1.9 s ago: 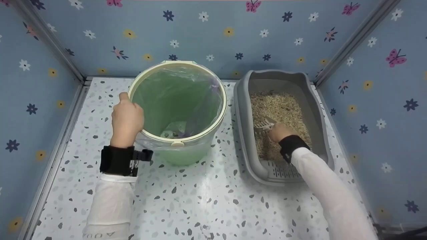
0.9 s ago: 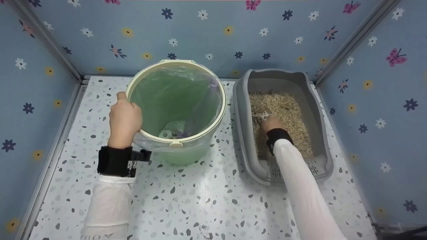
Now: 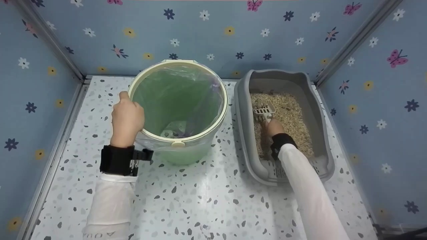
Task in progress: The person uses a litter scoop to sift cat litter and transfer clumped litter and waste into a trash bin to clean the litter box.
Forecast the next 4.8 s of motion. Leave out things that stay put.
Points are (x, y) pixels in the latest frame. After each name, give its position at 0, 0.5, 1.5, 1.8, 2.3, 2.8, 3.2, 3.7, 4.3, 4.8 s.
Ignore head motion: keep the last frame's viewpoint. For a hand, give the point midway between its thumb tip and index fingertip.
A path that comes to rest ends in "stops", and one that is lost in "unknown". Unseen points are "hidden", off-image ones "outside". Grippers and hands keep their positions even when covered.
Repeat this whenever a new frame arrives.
white slotted litter scoop: (264, 112) (271, 99) (285, 101) (287, 102) (291, 100) (292, 100) (290, 103) (285, 105) (284, 97) (246, 75)
right hand: (261, 120) (273, 115) (286, 122) (289, 125) (295, 123) (300, 124) (295, 125) (292, 127) (293, 120) (267, 96)

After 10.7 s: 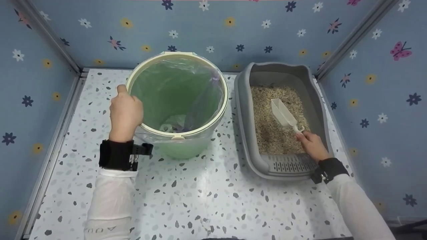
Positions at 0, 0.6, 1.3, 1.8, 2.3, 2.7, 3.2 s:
white slotted litter scoop: (284, 114) (281, 118) (277, 108) (254, 69) (215, 68) (200, 75) (229, 57)
right hand: (292, 134) (293, 135) (294, 125) (281, 87) (249, 72) (239, 69) (269, 64)

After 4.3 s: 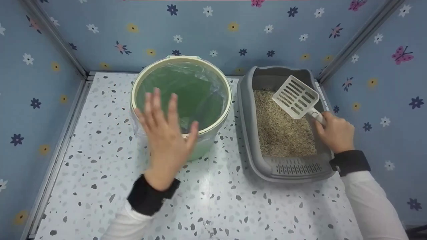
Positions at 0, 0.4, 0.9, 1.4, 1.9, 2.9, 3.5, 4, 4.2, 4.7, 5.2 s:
white slotted litter scoop: (297, 98) (303, 111) (307, 116) (304, 117) (303, 117) (299, 122) (295, 127) (293, 131) (291, 132) (295, 126) (306, 102)
gray plastic litter box: (286, 124) (286, 124) (286, 125) (286, 124) (285, 124) (281, 125) (278, 128) (277, 129) stops
left hand: (181, 104) (263, 156) (284, 173) (284, 169) (283, 169) (269, 168) (257, 166) (248, 166) (246, 165) (249, 167) (278, 183)
right hand: (314, 116) (316, 128) (317, 134) (317, 135) (322, 136) (315, 144) (309, 152) (303, 159) (301, 160) (305, 152) (318, 125)

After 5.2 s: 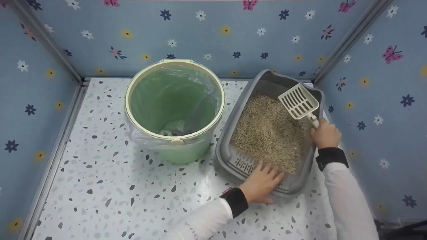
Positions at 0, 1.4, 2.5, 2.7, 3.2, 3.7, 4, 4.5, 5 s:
white slotted litter scoop: (300, 102) (312, 100) (322, 114) (319, 114) (321, 103) (323, 103) (326, 104) (331, 110) (330, 115)
gray plastic litter box: (270, 132) (269, 134) (273, 139) (273, 139) (274, 140) (274, 139) (274, 139) stops
left hand: (274, 184) (265, 182) (251, 181) (252, 182) (273, 191) (274, 189) (273, 189) (265, 186) (254, 181)
right hand: (312, 125) (316, 129) (319, 145) (320, 143) (329, 130) (330, 130) (332, 131) (335, 138) (331, 145)

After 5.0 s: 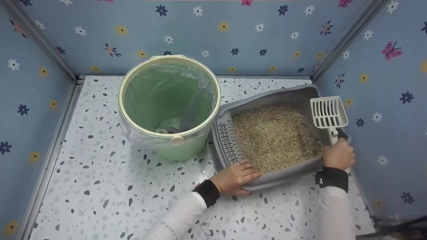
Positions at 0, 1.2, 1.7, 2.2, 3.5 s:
white slotted litter scoop: (329, 113) (318, 121) (317, 122) (315, 125) (312, 156)
left hand: (253, 180) (235, 173) (234, 172) (186, 157) (118, 100)
right hand: (330, 143) (319, 152) (318, 152) (320, 146) (326, 150)

